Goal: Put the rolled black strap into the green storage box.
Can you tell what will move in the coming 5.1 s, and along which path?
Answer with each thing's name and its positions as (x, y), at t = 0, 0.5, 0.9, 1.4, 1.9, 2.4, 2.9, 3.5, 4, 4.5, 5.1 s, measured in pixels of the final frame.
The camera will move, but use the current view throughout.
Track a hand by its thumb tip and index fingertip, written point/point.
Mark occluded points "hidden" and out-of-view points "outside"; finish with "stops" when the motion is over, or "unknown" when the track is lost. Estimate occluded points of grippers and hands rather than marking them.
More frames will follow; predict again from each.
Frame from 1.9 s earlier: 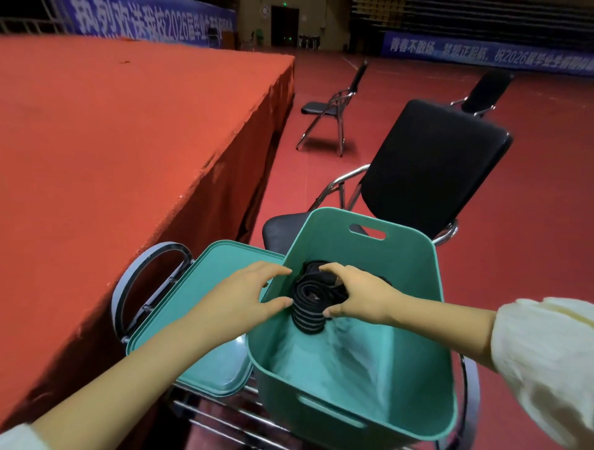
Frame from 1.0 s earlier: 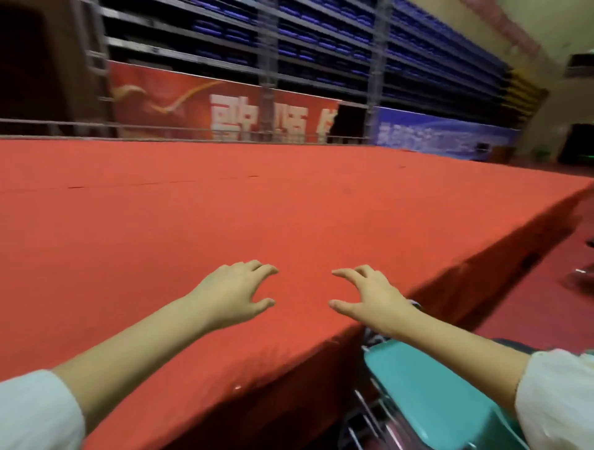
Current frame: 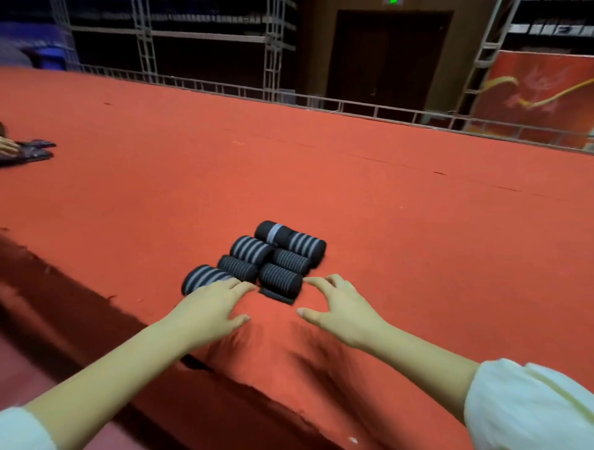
rolled black strap with thin stripes: (281, 281) (287, 282) (282, 288) (297, 282) (382, 320) outside hidden hidden hidden hidden hidden
rolled black strap with thin stripes: (291, 262) (291, 262) (284, 261) (333, 272) (427, 326) outside hidden hidden hidden hidden hidden
left hand: (255, 312)/(262, 279) (285, 275)/(289, 258) (281, 289)/(288, 266) (295, 292)/(299, 271) (381, 327)/(382, 306) outside unknown
right hand: (296, 307)/(302, 275) (299, 253)/(289, 244) (280, 270)/(282, 248) (333, 280)/(337, 255) (423, 329)/(433, 307) outside unknown

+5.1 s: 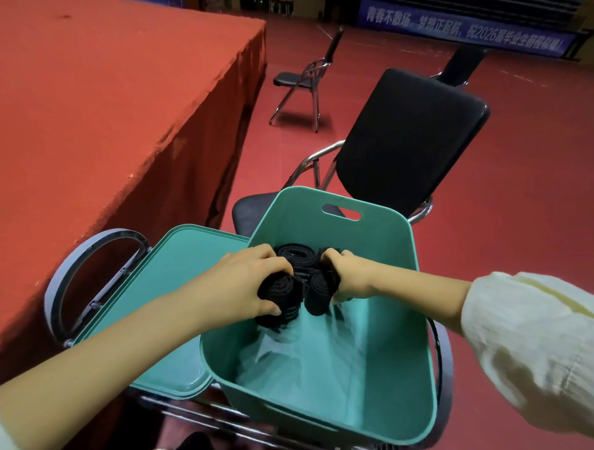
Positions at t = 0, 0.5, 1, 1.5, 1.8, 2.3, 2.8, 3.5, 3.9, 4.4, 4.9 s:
rolled black strap with thin stripes: (277, 297) (349, 283) (363, 294) (353, 298) (343, 299) (342, 297) (345, 303) stops
left hand: (285, 310)/(297, 271) (353, 303)/(364, 257) (346, 297)/(379, 249) (277, 288)/(279, 249) (277, 285)/(283, 249) (283, 278)/(289, 244) (282, 271)/(281, 241) (18, 362)/(19, 265) unknown
right hand: (332, 301)/(323, 264) (359, 304)/(354, 273) (363, 300)/(352, 268) (357, 302)/(358, 274) (352, 300)/(349, 274) (344, 301)/(341, 268) (334, 281)/(345, 256) (131, 316)/(116, 231) unknown

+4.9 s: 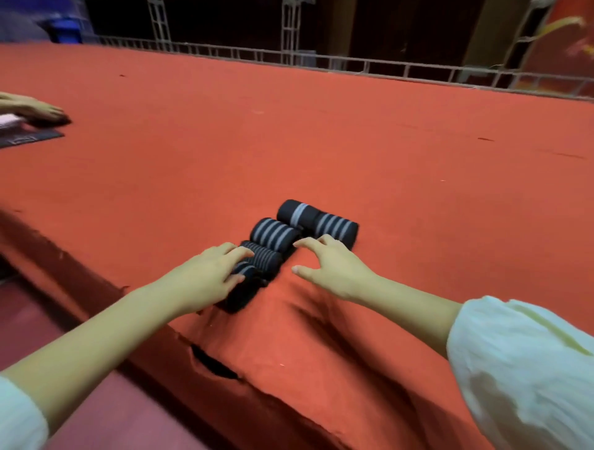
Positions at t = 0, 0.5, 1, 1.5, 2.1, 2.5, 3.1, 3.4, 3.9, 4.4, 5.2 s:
rolled black strap with wide gray stripes: (239, 286) (230, 285) (223, 295) (320, 287) (399, 326) (458, 337) outside hidden hidden hidden hidden
rolled black strap with thin stripes: (263, 259) (254, 258) (254, 263) (366, 273) (468, 335) (535, 351) hidden hidden hidden hidden hidden
left hand: (246, 276)/(255, 252) (226, 288)/(247, 252) (217, 306)/(239, 269) (330, 300)/(312, 267) (397, 327)/(410, 289) (451, 339)/(469, 303) outside unknown
right hand: (292, 266)/(293, 242) (258, 251)/(253, 241) (252, 281)/(254, 250) (363, 284)/(370, 250) (470, 335)/(458, 304) (541, 355)/(524, 321) unknown

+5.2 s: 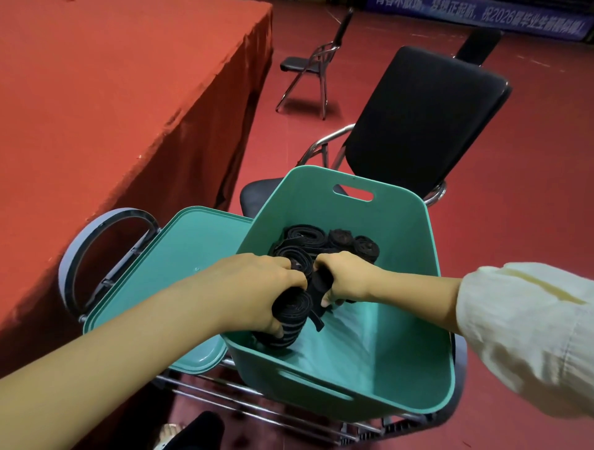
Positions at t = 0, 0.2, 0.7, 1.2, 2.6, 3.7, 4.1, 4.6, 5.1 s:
rolled black strap with wide gray stripes: (286, 316) (287, 317) (314, 312) (359, 299) (376, 297) (352, 300) (352, 302) (356, 306) (379, 343)
left hand: (290, 327)/(313, 283) (291, 329)/(313, 284) (321, 321)/(324, 269) (362, 289)/(335, 262) (372, 336)/(367, 264) (292, 288)/(297, 234) (292, 287)/(297, 236) (294, 284)/(293, 233) (259, 276)/(254, 204)
right hand: (325, 304)/(318, 276) (327, 304)/(315, 272) (352, 316)/(328, 267) (383, 305)/(382, 271) (384, 334)/(350, 253) (356, 310)/(353, 255) (344, 313)/(351, 258) (353, 301)/(357, 245) (314, 282)/(311, 222)

